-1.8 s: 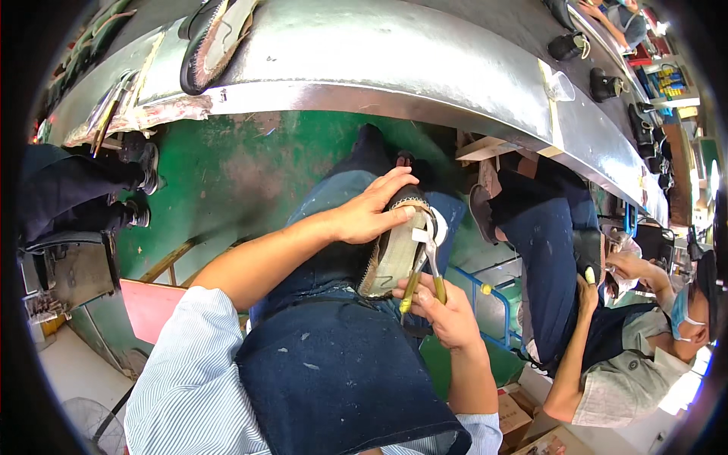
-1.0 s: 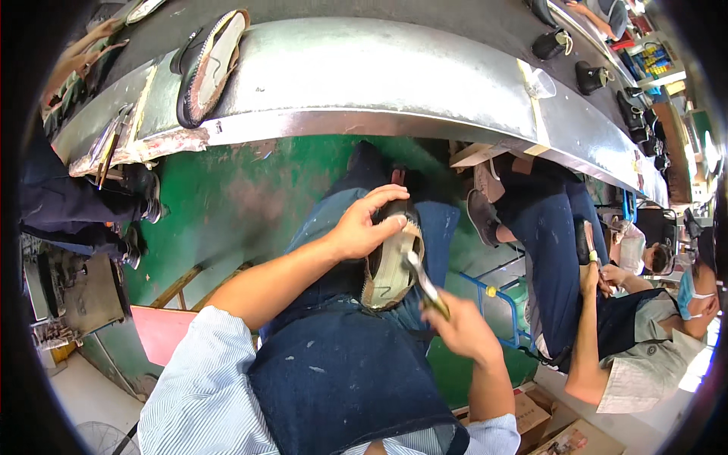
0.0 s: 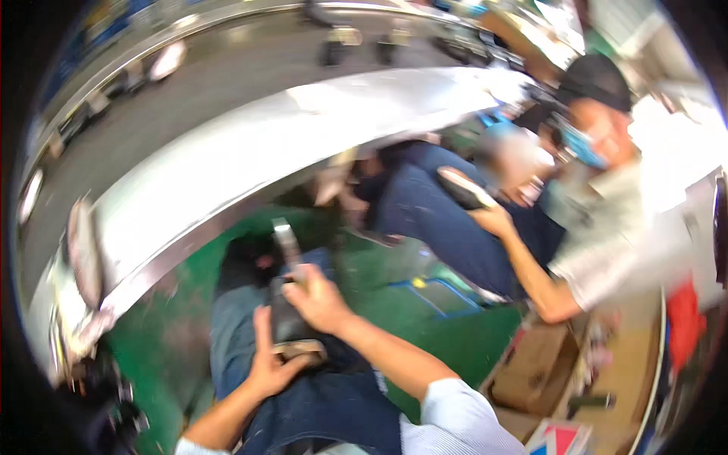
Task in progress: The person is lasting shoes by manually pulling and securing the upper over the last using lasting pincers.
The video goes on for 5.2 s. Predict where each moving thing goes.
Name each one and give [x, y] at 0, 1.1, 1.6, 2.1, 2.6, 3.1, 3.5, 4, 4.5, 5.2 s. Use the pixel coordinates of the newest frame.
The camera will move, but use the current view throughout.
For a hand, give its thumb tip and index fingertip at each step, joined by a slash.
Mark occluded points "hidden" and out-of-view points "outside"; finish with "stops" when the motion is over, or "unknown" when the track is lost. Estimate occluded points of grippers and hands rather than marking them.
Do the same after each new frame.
black ankle boot on last: [291, 321] [291, 316] [248, 311] [306, 306] [304, 309] [306, 307] [310, 308] [301, 299] [300, 302] [306, 308]
lasting pincers with yellow handles: [289, 250] [321, 283] [320, 308] [349, 328] [327, 315] [342, 320] [334, 314] [323, 328] [326, 302] [317, 271]
left hand: [306, 356]/[269, 307] [269, 344]/[278, 290] [209, 315]/[223, 293] [293, 317]/[287, 300] [285, 320]/[287, 308] [297, 326]/[293, 315] [293, 318]/[293, 312] [291, 304]/[281, 284] [299, 311]/[279, 281] [303, 311]/[306, 285]
right hand: [291, 287]/[296, 273] [317, 302]/[300, 297] [308, 333]/[302, 322] [358, 347]/[351, 342] [336, 333]/[333, 335] [360, 339]/[351, 317] [354, 329]/[357, 314] [327, 345]/[329, 333] [334, 327]/[332, 319] [328, 287]/[338, 299]

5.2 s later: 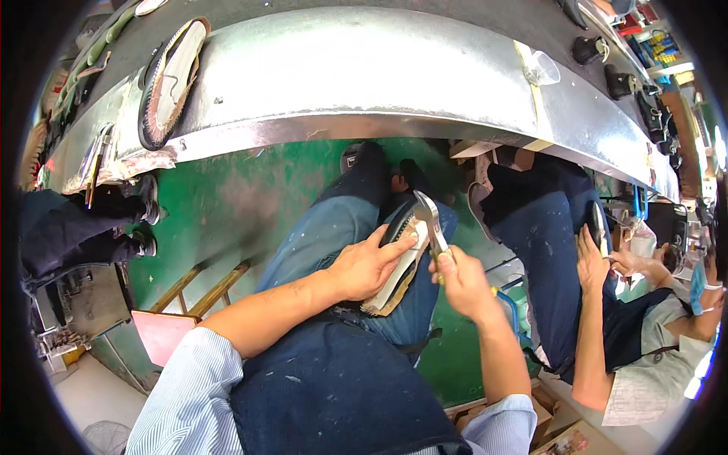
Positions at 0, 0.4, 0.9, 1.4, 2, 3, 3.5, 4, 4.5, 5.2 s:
black ankle boot on last: [397, 259] [400, 258] [398, 253] [388, 242] [378, 257] [387, 266] [384, 251] [387, 248] [382, 253] [374, 246]
lasting pincers with yellow handles: [433, 231] [424, 244] [402, 278] [435, 298] [436, 242] [408, 283] [405, 285] [417, 263] [416, 236] [408, 310]
left hand: [392, 261]/[412, 237] [396, 260]/[380, 218] [375, 294]/[369, 237] [353, 185]/[394, 207] [371, 244]/[367, 230] [367, 251]/[373, 243] [369, 246]/[364, 227] [382, 269]/[392, 236] [384, 282]/[398, 248] [378, 239]/[365, 225]
right hand: [435, 255]/[435, 270] [427, 272]/[426, 274] [404, 307]/[411, 302] [442, 303]/[420, 303] [397, 265]/[414, 253] [419, 316]/[431, 301] [413, 311]/[416, 288] [419, 288]/[421, 279] [422, 260]/[429, 261] [414, 329]/[423, 330]

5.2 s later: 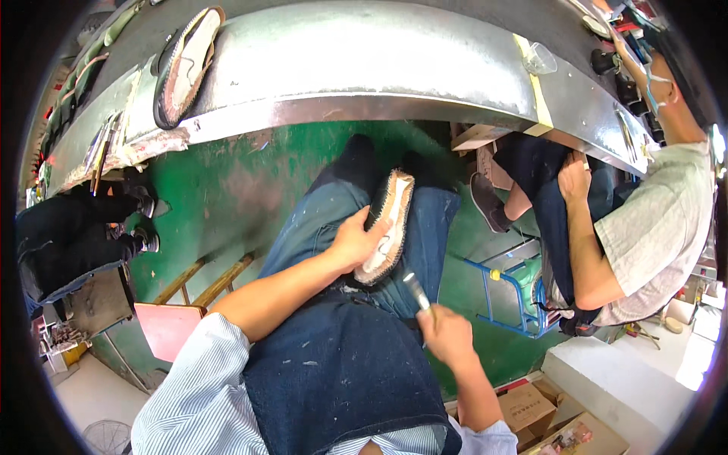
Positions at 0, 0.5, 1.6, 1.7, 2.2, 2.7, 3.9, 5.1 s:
black ankle boot on last: [384, 229] [394, 217] [393, 218] [395, 214] [290, 236] outside outside outside
lasting pincers with yellow handles: [417, 292] [398, 284] [398, 284] [398, 284] [398, 284] [398, 284] [447, 273] [370, 255]
black ankle boot on last: [187, 67] [187, 67] [187, 67] [187, 67] [187, 67] [187, 67] [338, 236] [344, 240]
left hand: [388, 222]/[374, 210] [381, 258]/[368, 186] [390, 177]/[400, 189] [390, 171]/[403, 183] [316, 287]/[308, 210] outside [343, 221]/[345, 169] [352, 227]/[360, 187]
right hand: [424, 312]/[432, 313] [391, 262]/[417, 224] [420, 187]/[396, 189] [420, 183]/[397, 184] [417, 256]/[372, 211] [579, 233]/[583, 219] [439, 293]/[439, 273] [395, 292]/[397, 284]

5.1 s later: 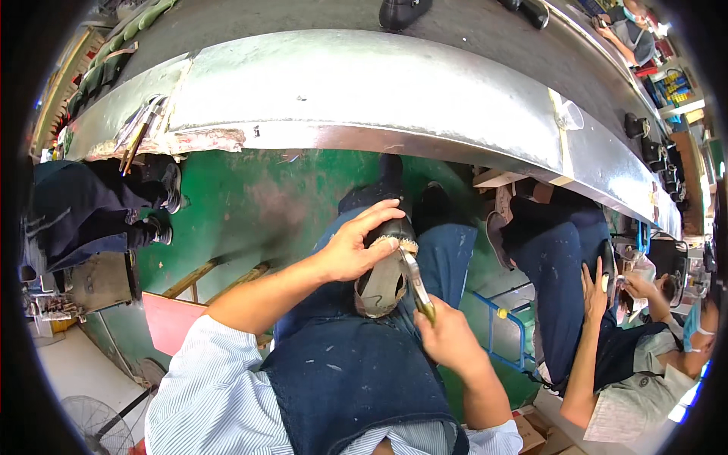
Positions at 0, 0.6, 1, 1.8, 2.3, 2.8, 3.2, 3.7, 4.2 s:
lasting pincers with yellow handles: [415, 281] [437, 234] [459, 242] [451, 291] [414, 304] [446, 293] [447, 285] [427, 295] [439, 316]
black ankle boot on last: [384, 264] [397, 261] [409, 264] [419, 269] [424, 265] [426, 269] [427, 272] [414, 275] [423, 278]
left hand: [394, 253]/[406, 218] [388, 262]/[379, 224] [386, 272]/[397, 233] [401, 299]/[402, 247] [404, 300]/[402, 246] unknown
right hand: [423, 317]/[425, 310] [399, 271]/[430, 246] [433, 264]/[443, 250] [446, 314]/[450, 300] [424, 330]/[425, 318] [457, 322]/[459, 299] [457, 314]/[472, 317] [427, 315]/[434, 314] [434, 340]/[428, 334]

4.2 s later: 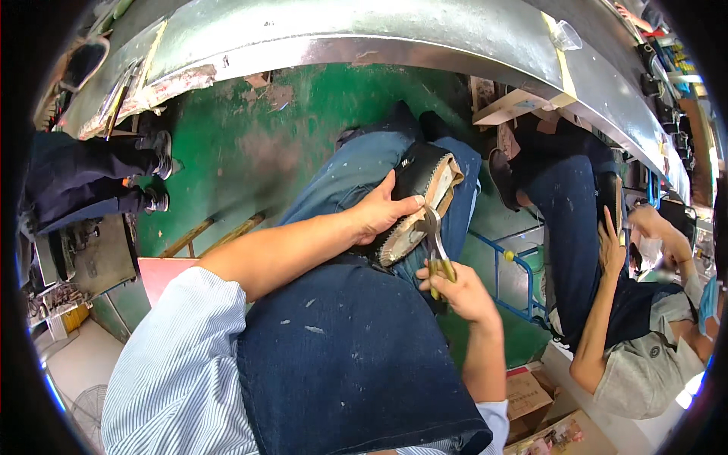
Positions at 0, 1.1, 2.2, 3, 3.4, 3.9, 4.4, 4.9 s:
lasting pincers with yellow handles: [436, 246] [450, 209] [442, 231] [423, 248] [441, 236] [425, 212] [461, 256] [449, 250]
black ankle boot on last: [417, 207] [413, 199] [409, 202] [414, 201] [415, 200] [414, 198] [418, 168] [424, 202]
left hand: [426, 200]/[393, 178] [412, 201]/[427, 171] [410, 201]/[394, 161] [408, 206]/[390, 170] [398, 218]/[387, 194] [397, 228]/[388, 186] [387, 202]/[391, 147] [416, 166]/[425, 176]
right hand: [432, 276]/[426, 270] [456, 235]/[450, 238] [448, 254]/[448, 247] [437, 266]/[438, 252] [446, 262]/[449, 267] [429, 239]/[431, 236] [465, 266]/[449, 266] [449, 279]/[451, 265]

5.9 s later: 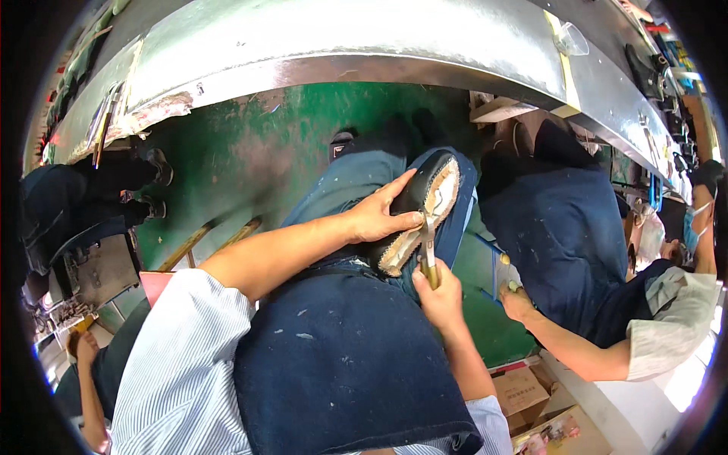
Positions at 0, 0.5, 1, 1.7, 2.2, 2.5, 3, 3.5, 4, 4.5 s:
lasting pincers with yellow handles: [429, 248] [440, 220] [450, 184] [438, 217] [432, 278] [423, 274] [409, 267] stops
black ankle boot on last: [419, 212] [417, 208] [415, 208] [416, 209] [406, 199] [407, 213] [397, 208] [398, 210] [341, 184] outside
left hand: [420, 217]/[413, 173] [415, 216]/[417, 172] [416, 214]/[433, 184] [398, 244]/[391, 184] [405, 177]/[414, 170] [392, 173]/[413, 182] [384, 181]/[410, 192] [382, 184]/[404, 196] [300, 222]/[323, 146] outside
right hand: [418, 274]/[421, 265] [435, 246]/[435, 240] [459, 201]/[453, 217] [437, 252]/[444, 245] [437, 295]/[441, 291] [433, 238]/[446, 204] [432, 196]/[408, 179] [429, 190]/[410, 172] [432, 257]/[442, 233] [423, 261]/[435, 241]

